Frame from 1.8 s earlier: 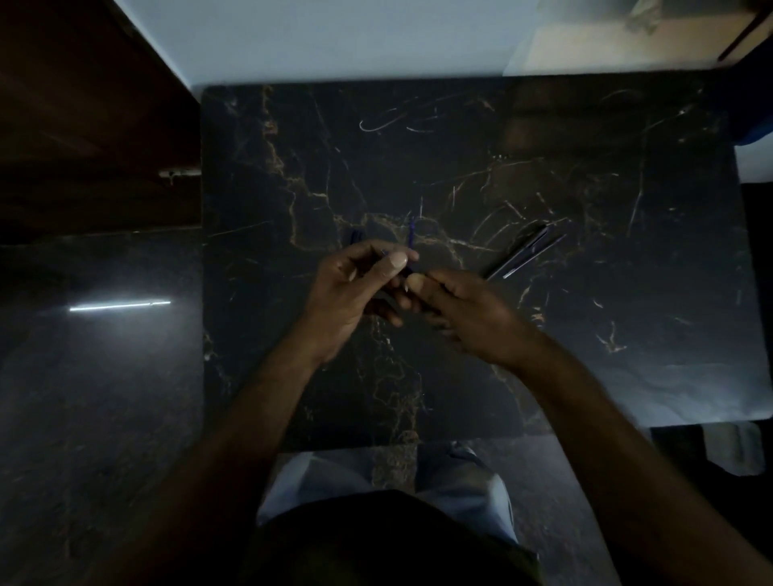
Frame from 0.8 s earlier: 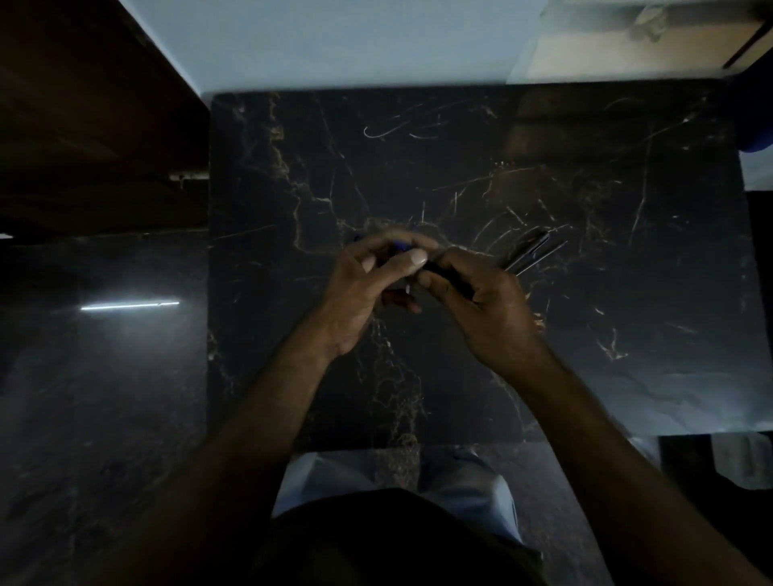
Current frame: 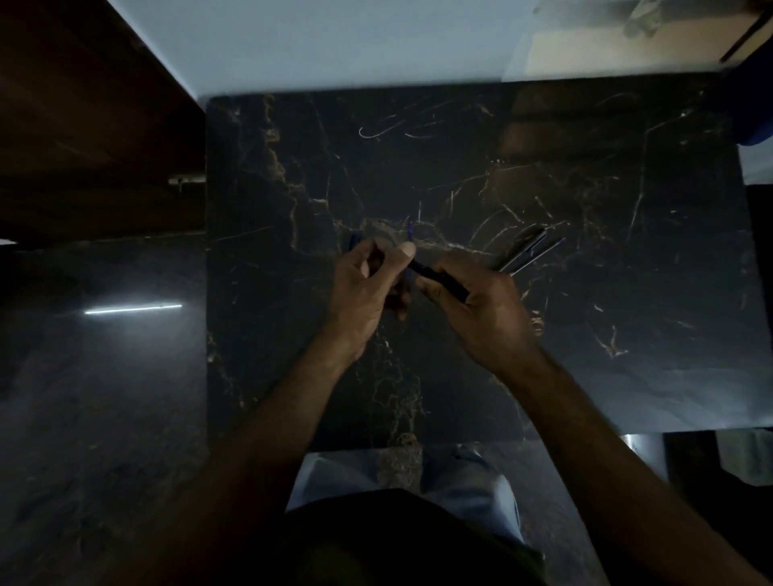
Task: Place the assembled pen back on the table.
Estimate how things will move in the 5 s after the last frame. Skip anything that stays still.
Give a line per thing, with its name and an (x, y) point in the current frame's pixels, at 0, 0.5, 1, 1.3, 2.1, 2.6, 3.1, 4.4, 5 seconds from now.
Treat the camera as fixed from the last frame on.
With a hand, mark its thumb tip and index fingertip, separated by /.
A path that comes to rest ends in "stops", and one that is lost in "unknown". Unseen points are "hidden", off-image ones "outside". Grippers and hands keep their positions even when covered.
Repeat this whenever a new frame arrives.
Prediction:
dark pen barrel: (443, 280) (442, 280) (434, 289) (457, 297) (481, 312) (479, 308) (480, 315) (468, 317) (472, 319)
blue pen tip section: (400, 254) (396, 253) (387, 258) (355, 236) (374, 255) (374, 257) (366, 252) stops
blue ink refill: hidden hidden (399, 268) (415, 270) (441, 282) (439, 279) (439, 284) (349, 247) (326, 260)
left hand: (407, 249)/(407, 267) (409, 254)/(417, 246) (382, 237)/(391, 268) (348, 222)/(360, 240) (379, 255)/(364, 253) (383, 260)/(367, 248) (368, 252)/(360, 248) (322, 229)/(329, 232) (333, 246)/(320, 252)
right hand: (424, 279)/(426, 286) (423, 278)/(418, 278) (421, 284)/(418, 273) (438, 286)/(430, 288) (455, 301)/(447, 305) (455, 299)/(445, 304) (454, 303)/(445, 307) (440, 309)/(434, 317) (446, 314)/(439, 319)

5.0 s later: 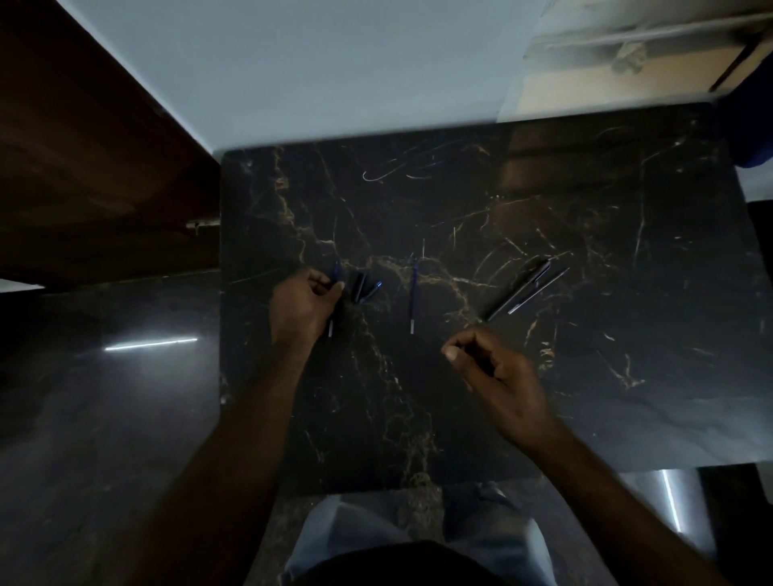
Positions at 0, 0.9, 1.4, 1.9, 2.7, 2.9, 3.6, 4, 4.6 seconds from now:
dark pen barrel: (478, 356) (507, 361) (534, 357) (542, 340) (506, 325) (504, 326) (508, 334) (498, 334) (504, 328)
blue pen tip section: (372, 291) (372, 291) (372, 291) (372, 291) (372, 291) (373, 286) (377, 267) (387, 274) (405, 266)
blue ink refill: (413, 295) (421, 295) (477, 266) (495, 261) (473, 307) (464, 296) (466, 305) (452, 309) (460, 298)
left hand: (341, 284)/(328, 292) (424, 293)/(408, 299) (465, 262)/(470, 272) (471, 255)/(474, 264) (446, 291)/(475, 290) (431, 290)/(426, 275) (376, 268)/(376, 277) (382, 272)/(395, 274) (404, 267)/(408, 266)
right hand: (452, 352)/(445, 358) (478, 354)/(469, 359) (525, 351)/(505, 333) (518, 334)/(497, 312) (472, 323)/(478, 310) (468, 322)/(475, 311) (471, 328)/(477, 319) (458, 330)/(466, 317) (467, 320)/(475, 311)

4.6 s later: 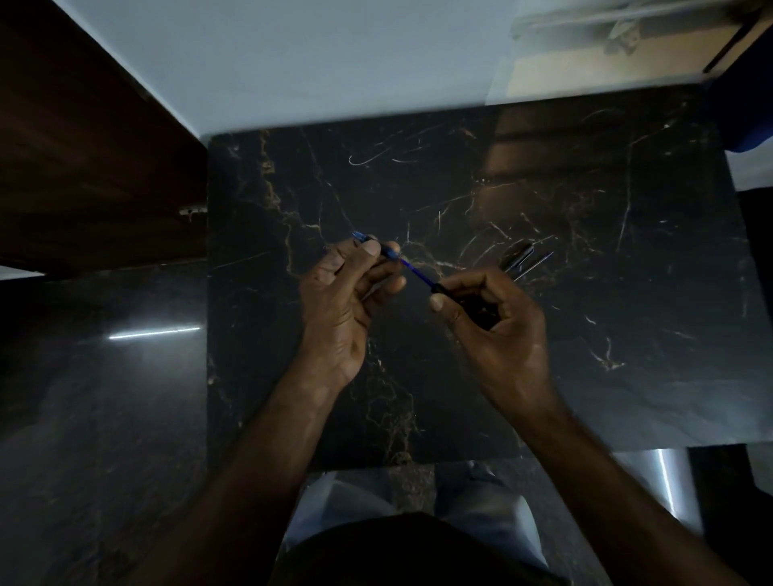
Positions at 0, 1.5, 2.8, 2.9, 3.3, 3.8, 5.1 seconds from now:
dark pen barrel: (471, 306) (446, 308) (428, 309) (435, 313) (434, 313) (428, 316) (405, 309)
blue pen tip section: (376, 245) (401, 277) (376, 290) (374, 290) (372, 292) (369, 298) (351, 285)
dark blue pen cap: (341, 270) (341, 270) (341, 270) (341, 270) (341, 270) (341, 270) (325, 261)
left hand: (374, 246)/(379, 245) (407, 282)/(413, 276) (389, 289)/(387, 293) (386, 291)/(385, 295) (383, 292)/(381, 298) (380, 298)/(375, 308) (341, 259)/(329, 252)
right hand: (436, 299)/(443, 290) (450, 282)/(438, 311) (434, 304)/(427, 309) (427, 314)/(428, 312) (421, 323)/(429, 327) (421, 308)/(418, 325) (410, 308)/(406, 316)

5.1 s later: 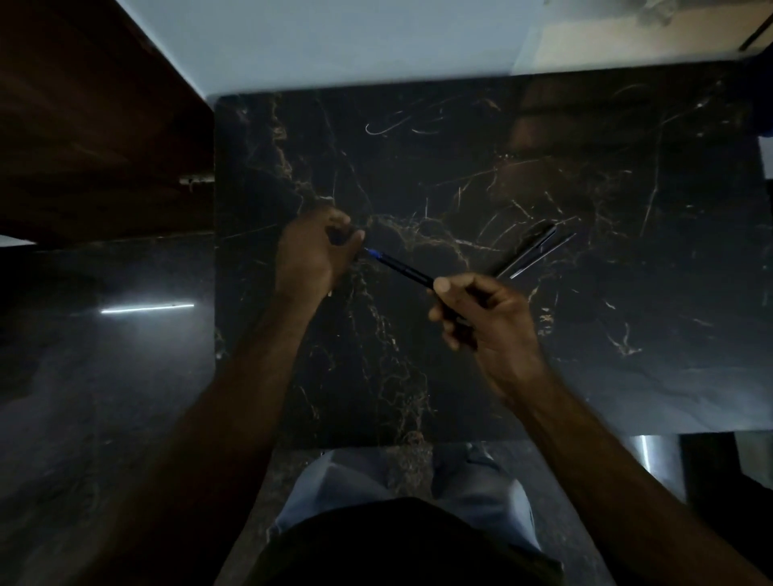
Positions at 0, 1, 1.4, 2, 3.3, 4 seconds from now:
dark pen barrel: (435, 285) (503, 211) (487, 222) (415, 268) (360, 265) (359, 263)
blue pen tip section: (382, 257) (434, 173) hidden hidden hidden hidden
dark blue pen cap: (339, 236) (380, 148) (396, 161) (410, 195) (359, 231) (356, 230)
left hand: (358, 233)/(346, 225) (372, 156)/(385, 157) (389, 167)/(399, 168) (405, 214)/(401, 198) (307, 265)/(310, 253) (314, 265)/(319, 255)
right hand: (441, 284)/(435, 292) (526, 224)/(532, 224) (508, 232)/(517, 228) (413, 286)/(415, 296) (353, 265)/(363, 275) (349, 268)/(371, 265)

